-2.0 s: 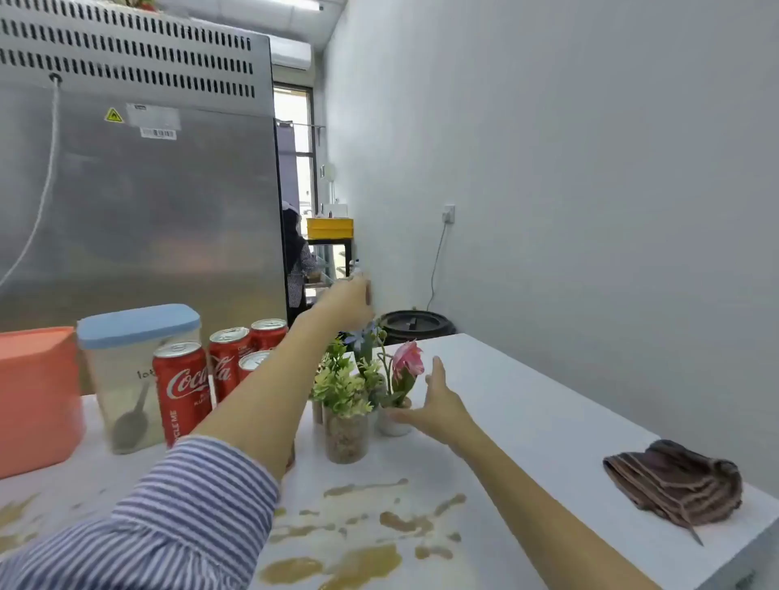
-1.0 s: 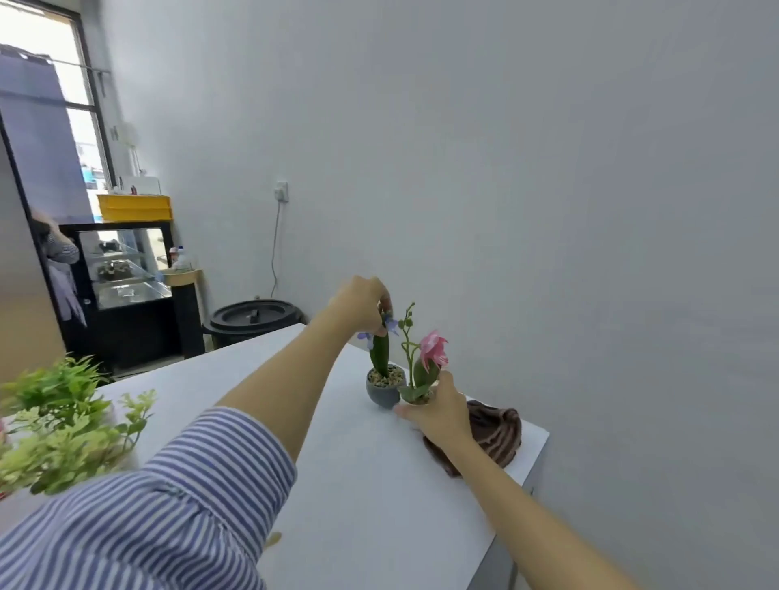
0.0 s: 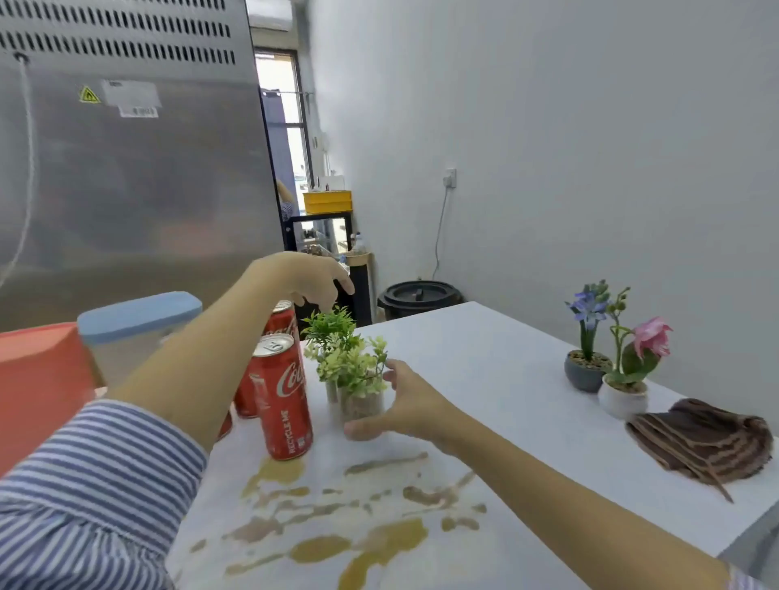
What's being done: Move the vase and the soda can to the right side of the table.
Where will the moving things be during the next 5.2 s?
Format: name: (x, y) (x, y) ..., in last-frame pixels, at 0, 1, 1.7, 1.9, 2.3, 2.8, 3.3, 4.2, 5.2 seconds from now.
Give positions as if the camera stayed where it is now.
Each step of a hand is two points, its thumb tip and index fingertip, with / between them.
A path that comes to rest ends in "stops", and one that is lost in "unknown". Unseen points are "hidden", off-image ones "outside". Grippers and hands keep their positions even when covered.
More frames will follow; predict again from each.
dark green plant in stone pot: (329, 341) (494, 349) (526, 342) stops
pale green plant in stone pot: (359, 392) (547, 386) (587, 375) (550, 377) (550, 377) (550, 377) (550, 377) (550, 377) hidden
red Coca-Cola can: (282, 399) (282, 399) (282, 399) (282, 399) (282, 399) (278, 383) (413, 365) (605, 419) (540, 409)
red Coca-Cola can: (224, 422) (224, 422) (224, 422) (224, 422) (224, 422) (161, 405) (267, 362) (549, 394) (531, 387)
red Coca-Cola can: (245, 392) (245, 392) (245, 392) (245, 392) (245, 392) (245, 392) (245, 392) (245, 392) (221, 372)
red Coca-Cola can: (282, 324) (282, 324) (282, 324) (282, 324) (282, 324) (282, 324) (282, 324) (282, 324) (277, 356)
left hand: (320, 308)/(351, 291) (492, 325)/(489, 316) (521, 304)/(525, 297) (445, 281)/(450, 276) (245, 293)/(265, 295) (205, 396)/(208, 343) (309, 357)/(311, 299) (566, 378)/(583, 322) (262, 356)/(233, 322)
right hand: (344, 427)/(374, 368) (519, 379)/(561, 356) (553, 376)/(633, 344) (525, 361)/(567, 306) (239, 361)/(306, 301) (262, 356)/(298, 325) (384, 333)/(418, 309) (560, 365)/(634, 300) (252, 335)/(254, 310)

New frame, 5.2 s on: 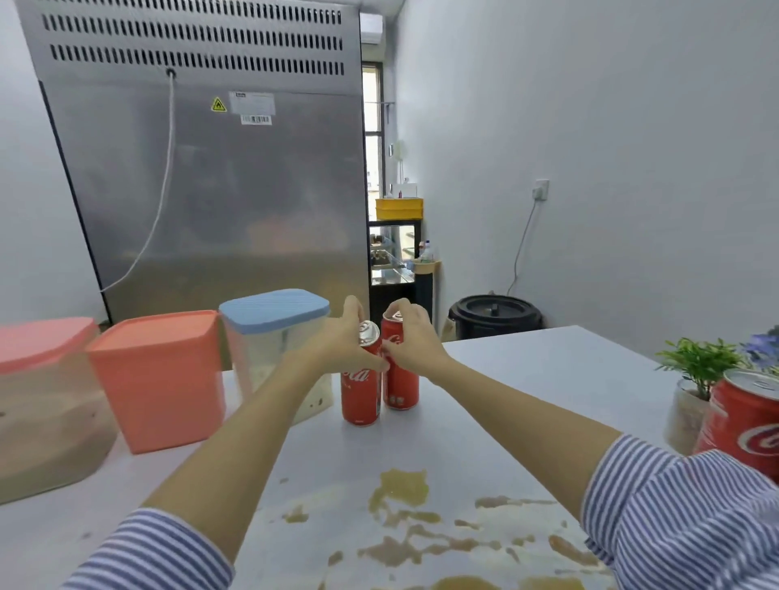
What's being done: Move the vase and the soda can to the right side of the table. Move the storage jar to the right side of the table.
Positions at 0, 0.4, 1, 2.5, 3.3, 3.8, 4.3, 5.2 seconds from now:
red Coca-Cola can: (360, 377) (387, 373) (591, 387) (616, 386) stops
red Coca-Cola can: (400, 365) (500, 360) (663, 415) (682, 404) stops
clear jar with blue lid: (278, 353) (278, 353) (278, 353) (385, 357) (529, 348) (532, 344) (532, 344) (522, 349)
opaque coral storage jar: (162, 381) (162, 381) (162, 381) (162, 381) (162, 381) (162, 381) (159, 384) (428, 353)
left hand: (390, 364)/(363, 326) (419, 355)/(395, 323) (621, 368)/(597, 335) (379, 322)/(387, 297) (543, 330)/(537, 273) (245, 324)/(233, 303) (179, 349)/(207, 334) (436, 324)/(434, 316)
right hand: (377, 341)/(380, 316) (473, 330)/(472, 299) (656, 382)/(638, 343) (403, 309)/(402, 311) (581, 306)/(574, 301) (322, 322)/(320, 291) (198, 378)/(208, 322) (493, 312)/(483, 287)

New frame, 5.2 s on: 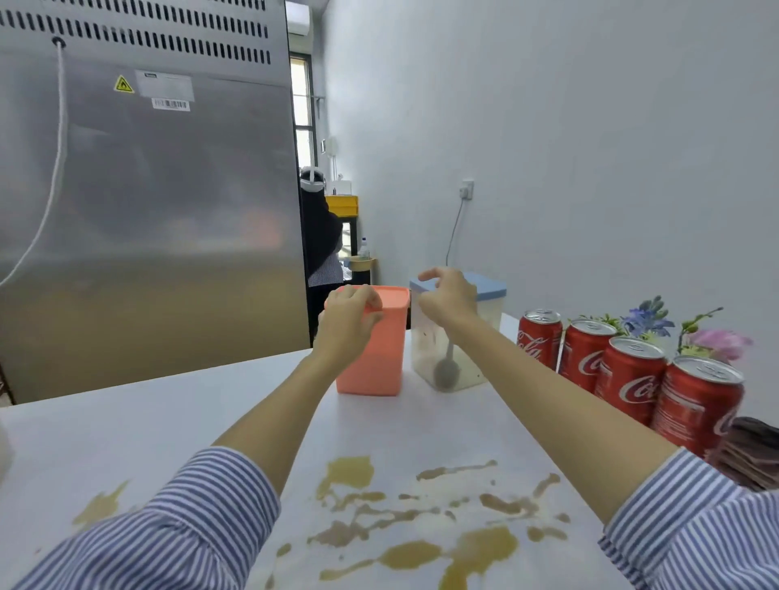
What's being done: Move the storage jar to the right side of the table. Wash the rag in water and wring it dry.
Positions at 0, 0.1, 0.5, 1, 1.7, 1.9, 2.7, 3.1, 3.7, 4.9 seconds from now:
clear jar with blue lid: (458, 333) (460, 332) (475, 330) (464, 331) (464, 331) (464, 331) (464, 331) (464, 331) (464, 331) hidden
opaque coral storage jar: (372, 342) (380, 339) (390, 336) (390, 336) (390, 336) (390, 336) (390, 336) (390, 336) hidden hidden
clear jar with pink lid: outside outside outside outside (23, 388) (156, 342) (287, 347) (282, 356) hidden hidden
left hand: (379, 313)/(377, 306) (393, 309)/(394, 301) (396, 320)/(401, 290) (4, 353)/(36, 335) (39, 325)/(61, 311) (183, 291)/(202, 289) (328, 310)/(341, 293) (555, 356)/(559, 360) outside outside
right hand: (431, 299)/(421, 277) (458, 309)/(448, 289) (447, 304)/(445, 288) (135, 355)/(124, 304) (49, 354)/(56, 308) (178, 320)/(189, 283) (372, 337)/(373, 294) (646, 387)/(639, 360) outside outside

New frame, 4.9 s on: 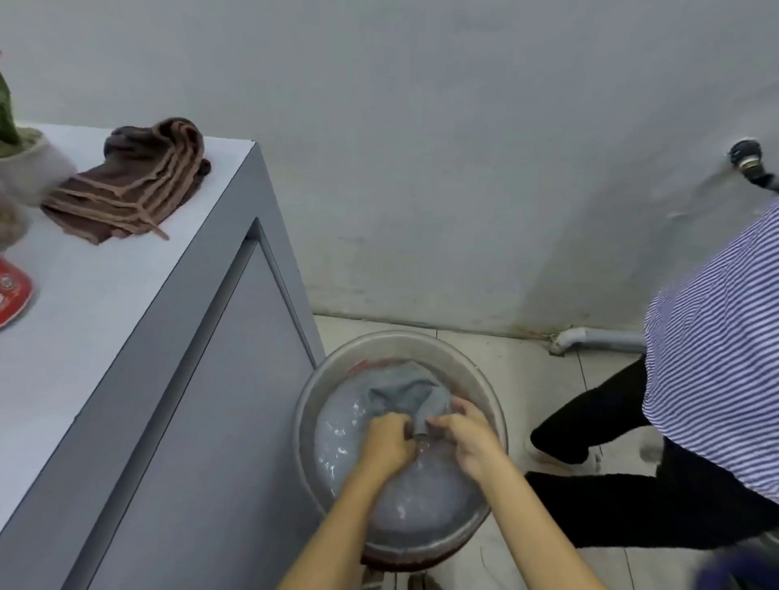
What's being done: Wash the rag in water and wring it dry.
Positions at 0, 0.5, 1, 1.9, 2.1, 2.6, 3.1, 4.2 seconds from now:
gray rag: (410, 397) (402, 388) (403, 416) (411, 391) (399, 419) (391, 411) (403, 380) (408, 378)
left hand: (420, 439)/(414, 443) (389, 301)/(391, 310) (385, 427)/(383, 413) (391, 311)/(376, 279) (368, 418)/(362, 415) (352, 333)/(360, 351) (375, 305)/(369, 321) (370, 370)/(386, 348)
right hand: (424, 422)/(441, 401) (436, 401)/(439, 379) (411, 433)/(418, 410) (428, 302)/(433, 311) (426, 401)/(419, 406) (416, 363)/(412, 383) (432, 301)/(428, 308) (468, 328)/(457, 333)

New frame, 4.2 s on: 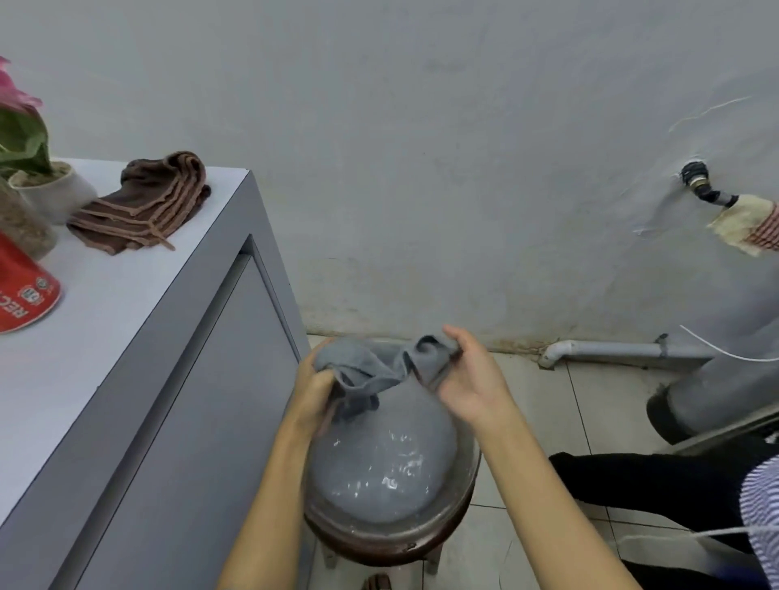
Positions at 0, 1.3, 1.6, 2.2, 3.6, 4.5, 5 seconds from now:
gray rag: (381, 367) (390, 407) (380, 416) (379, 363) (395, 373) (400, 387) (406, 350)
left hand: (350, 366)/(366, 348) (411, 353)/(404, 373) (402, 362)/(397, 382) (340, 346)/(337, 315) (391, 324)/(434, 355) (396, 302)/(398, 344) (409, 347)/(384, 347)
right hand: (437, 326)/(426, 330) (384, 383)/(367, 386) (359, 422)/(364, 403) (386, 349)/(406, 308) (379, 349)/(394, 359) (381, 388)/(380, 399) (390, 371)/(417, 355)

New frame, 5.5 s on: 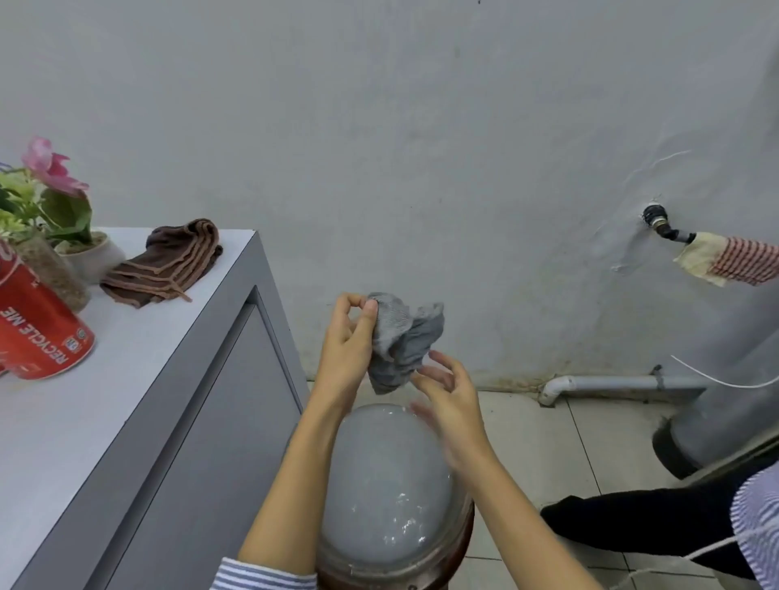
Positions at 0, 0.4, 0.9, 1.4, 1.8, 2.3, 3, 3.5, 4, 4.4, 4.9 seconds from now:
gray rag: (400, 341) (376, 354) (403, 326) (383, 323) (401, 320) (420, 330) (406, 330) (408, 331) (416, 335) (413, 346) (419, 325)
left hand: (372, 300)/(375, 312) (421, 209)/(417, 218) (391, 283)/(383, 296) (307, 283)/(320, 279) (319, 272)/(378, 312) (340, 288)/(321, 272) (310, 265)/(293, 253) (306, 289)/(291, 271) (322, 317)/(337, 309) (305, 308)/(321, 299) (309, 284)/(327, 275)
right hand: (404, 372)/(425, 347) (390, 283)/(380, 278) (442, 217)/(425, 226) (448, 254)/(443, 247) (459, 233)/(445, 243) (505, 293)/(499, 298) (511, 274)/(533, 261) (525, 284)/(517, 273) (501, 310)/(502, 280) (502, 304)/(505, 291) (510, 297)/(524, 291)

